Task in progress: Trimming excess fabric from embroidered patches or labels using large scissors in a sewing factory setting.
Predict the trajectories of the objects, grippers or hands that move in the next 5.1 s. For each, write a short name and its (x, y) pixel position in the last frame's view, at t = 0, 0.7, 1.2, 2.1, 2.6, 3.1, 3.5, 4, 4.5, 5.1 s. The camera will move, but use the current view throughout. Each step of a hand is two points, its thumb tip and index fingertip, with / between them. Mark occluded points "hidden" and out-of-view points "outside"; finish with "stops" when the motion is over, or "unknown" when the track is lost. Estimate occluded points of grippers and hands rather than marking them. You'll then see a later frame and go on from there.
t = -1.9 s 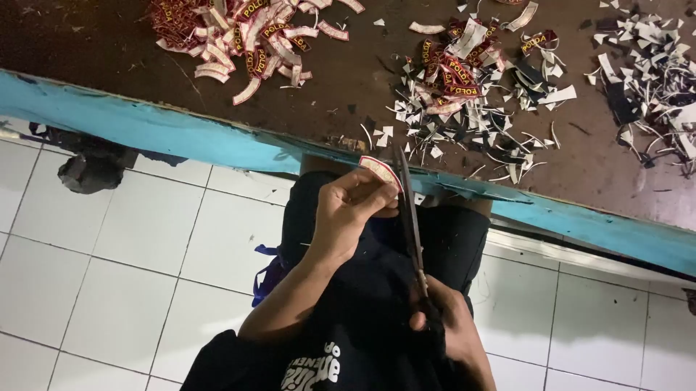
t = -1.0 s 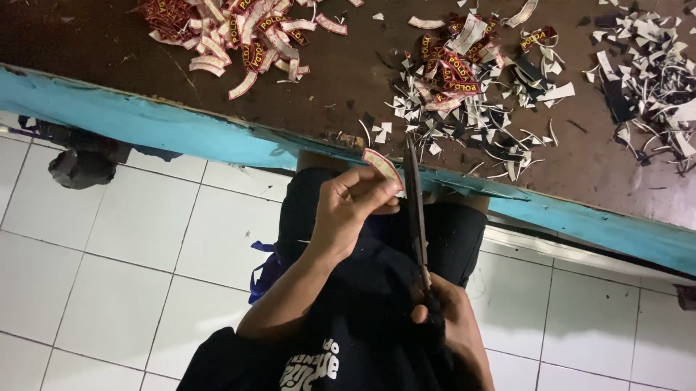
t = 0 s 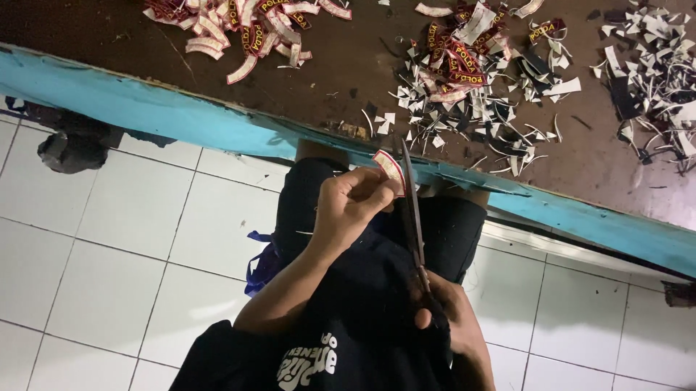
curved red-edged patch: (391, 171) (388, 169) (384, 171) (393, 178) (392, 183) (389, 187) (396, 201) (397, 206) (392, 209) (390, 212)
left hand: (397, 188)/(399, 187) (394, 189)/(399, 181) (387, 185)/(393, 177) (394, 192)/(399, 194) (391, 195)/(399, 198) (391, 192)/(397, 188) (393, 193)/(399, 203) (394, 199)/(402, 205) (392, 191)/(399, 195) (394, 195)/(405, 196)
right hand: (421, 314)/(422, 307) (417, 308)/(418, 304) (422, 313)/(426, 310) (417, 309)/(424, 303) (416, 307)/(427, 304) (413, 300)/(433, 304) (422, 312)/(433, 302) (421, 309)/(434, 302) (418, 311)/(437, 304) (414, 301)/(434, 303)

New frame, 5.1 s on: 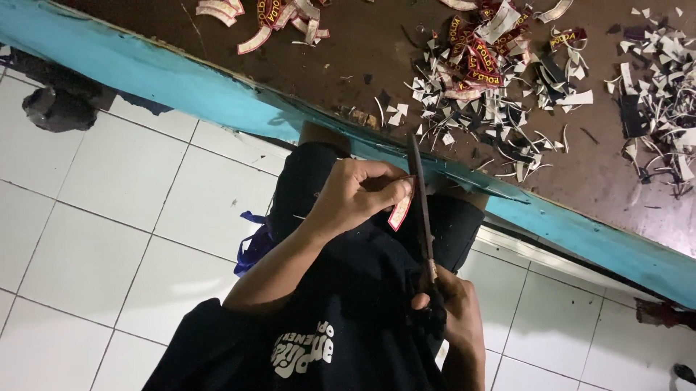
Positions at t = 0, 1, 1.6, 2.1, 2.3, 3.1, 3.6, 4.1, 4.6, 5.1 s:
large scissors: (427, 241) (481, 236) (477, 210) (468, 201) (469, 194) (465, 190) (477, 181) outside (649, 130) (497, 172)
curved red-edged patch: (402, 204) (362, 107) hidden hidden hidden hidden hidden hidden hidden hidden
POLDA patch with wide white backing: (499, 22) (499, 22) (499, 22) (499, 22) (499, 22) outside outside (522, 57) (495, 48) (486, 80)
left hand: (409, 187)/(419, 189) (368, 125)/(363, 90) (408, 32)/outside (464, 29)/(442, 39) (471, 45)/(460, 46) outside outside (531, 81)/(524, 47) (508, 57)/(515, 42) (490, 88)/(496, 80)
right hand: (414, 296)/(431, 299) (454, 274)/(447, 283) (452, 248)/(441, 255) (443, 241)/(443, 230) (443, 230)/(443, 222) (439, 219)/(445, 214) (456, 219)/(444, 216) (563, 63)/(582, 86) (588, 181)/(566, 173) (483, 223)/(472, 233)

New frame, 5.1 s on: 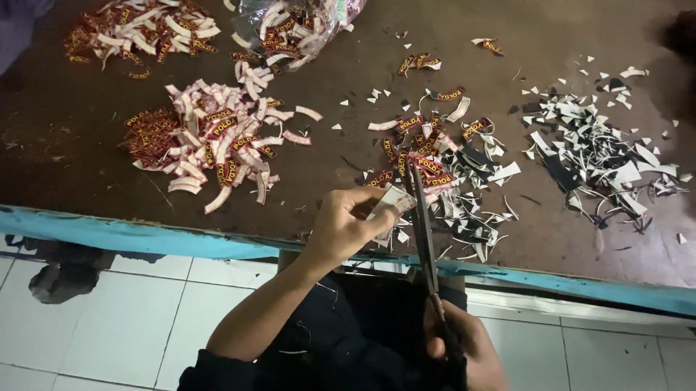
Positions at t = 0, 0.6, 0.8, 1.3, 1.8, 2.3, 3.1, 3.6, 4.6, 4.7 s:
large scissors: (431, 277) (427, 283) (425, 279) (424, 274) (423, 273) (425, 271) (429, 277) (422, 278) (425, 263) (425, 262)
POLDA patch with wide white backing: (391, 205) (380, 201) (381, 201) (379, 204) (380, 205) (381, 205) (383, 198) (396, 206) (410, 216) (413, 218)
left hand: (394, 214)/(401, 202) (396, 211)/(401, 206) (395, 213)/(399, 207) (393, 214)/(395, 215) (392, 216)/(398, 215) (394, 212)/(399, 218) (388, 204)/(390, 188) (400, 211)/(385, 186) (408, 216)/(384, 198) (412, 222)/(388, 203)
right hand: (426, 336)/(432, 340) (432, 345)/(427, 342) (430, 343)/(431, 339) (422, 335)/(433, 336) (421, 336)/(433, 336) (417, 325)/(429, 333) (429, 341)/(431, 340) (419, 338)/(423, 336) (406, 322)/(414, 328) (407, 319)/(414, 328)

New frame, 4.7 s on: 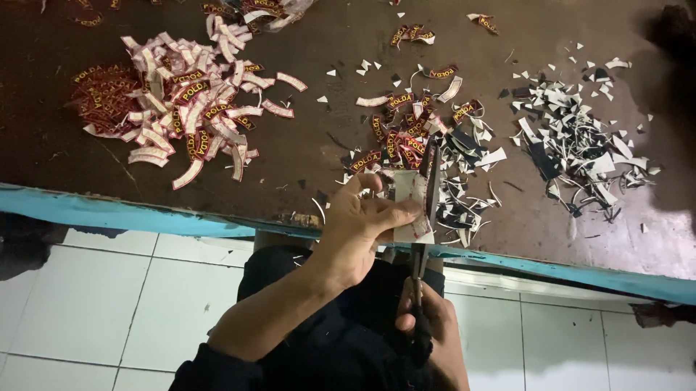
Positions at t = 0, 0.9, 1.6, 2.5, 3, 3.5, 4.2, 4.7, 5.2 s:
large scissors: (420, 252) (431, 263) (427, 267) (411, 284) (407, 289) (408, 289) (414, 285) stops
POLDA patch with wide white backing: (412, 206) (385, 194) (380, 188) (406, 230) (400, 237) (400, 238) (406, 240) (412, 241) (416, 247)
left hand: (410, 211)/(384, 189) (391, 200)/(388, 177) (387, 201)/(380, 189) (401, 232)/(399, 204) (398, 236)/(396, 224) (396, 237)/(391, 225) (404, 238)/(401, 227) (407, 233)/(413, 229) (412, 237)/(421, 230)
right hand: (401, 312)/(404, 317) (413, 323)/(405, 313) (410, 330)/(404, 321) (402, 343)/(396, 327) (409, 350)/(396, 337) (402, 348)/(400, 339) (404, 345)/(405, 337) (401, 342)/(406, 338) (396, 343)/(400, 336)

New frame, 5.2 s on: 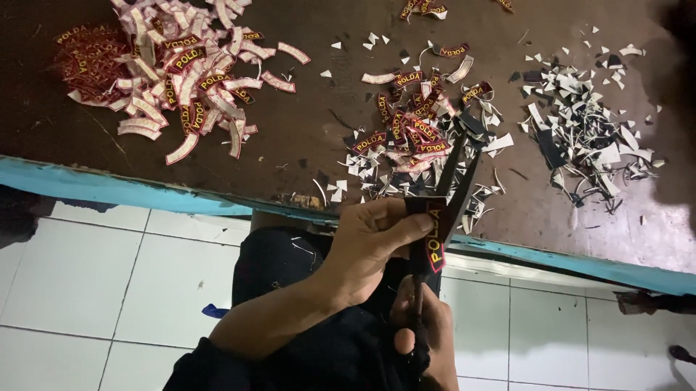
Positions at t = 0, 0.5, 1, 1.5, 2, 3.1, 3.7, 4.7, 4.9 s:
large scissors: (424, 276) (425, 270) (454, 258) (436, 264) (430, 268) (496, 211) (507, 219) (441, 286) (401, 303)
POLDA patch with wide white backing: (428, 235) (428, 234) (415, 218) (394, 191) (385, 202) (399, 256) (407, 254) (367, 216) (365, 216)
left hand: (425, 224)/(434, 217) (423, 223)/(434, 213) (401, 215)/(406, 204) (394, 211)/(389, 169) (390, 211)/(391, 195) (385, 204)/(391, 199) (397, 255)/(395, 243) (372, 236)/(370, 229) (369, 239)/(359, 200)
right hand: (404, 333)/(404, 323) (401, 325)/(408, 319) (431, 321)/(421, 314) (414, 318)/(409, 319) (421, 330)/(405, 320) (414, 269)/(429, 270) (420, 263)/(428, 272) (431, 354)/(413, 330) (407, 368)/(400, 353)

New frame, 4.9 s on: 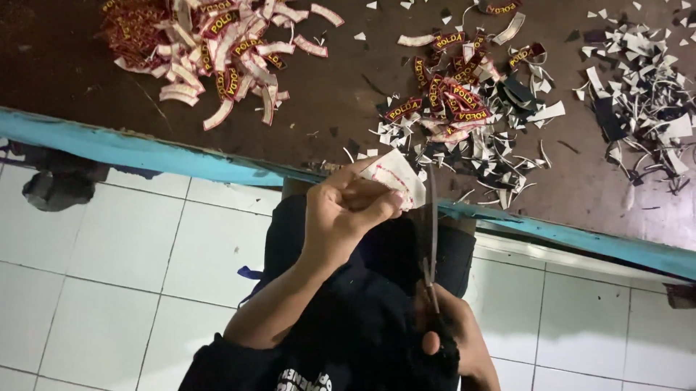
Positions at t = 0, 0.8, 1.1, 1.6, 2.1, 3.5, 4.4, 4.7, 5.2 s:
large scissors: (427, 272) (419, 266) (418, 265) (418, 259) (425, 262) (427, 261) (424, 261) (422, 257) (422, 254)
POLDA patch with wide white backing: (395, 180) (393, 186) (391, 186) (390, 184) (394, 180) (399, 188) (400, 197) (398, 198) (393, 201)
left hand: (398, 203)/(389, 164) (398, 210)/(389, 162) (395, 211)/(389, 163) (392, 207)/(388, 161) (393, 204)/(394, 192) (402, 207)/(410, 213) (402, 211)/(398, 216) (399, 207)/(404, 211) (390, 206)/(393, 216)
right hand: (431, 333)/(424, 322) (421, 339)/(421, 324) (419, 340)/(416, 323) (416, 329)/(421, 322) (420, 319)/(431, 318) (420, 319)/(435, 318) (424, 324)/(429, 314) (424, 323)/(429, 314) (417, 316)/(431, 317)

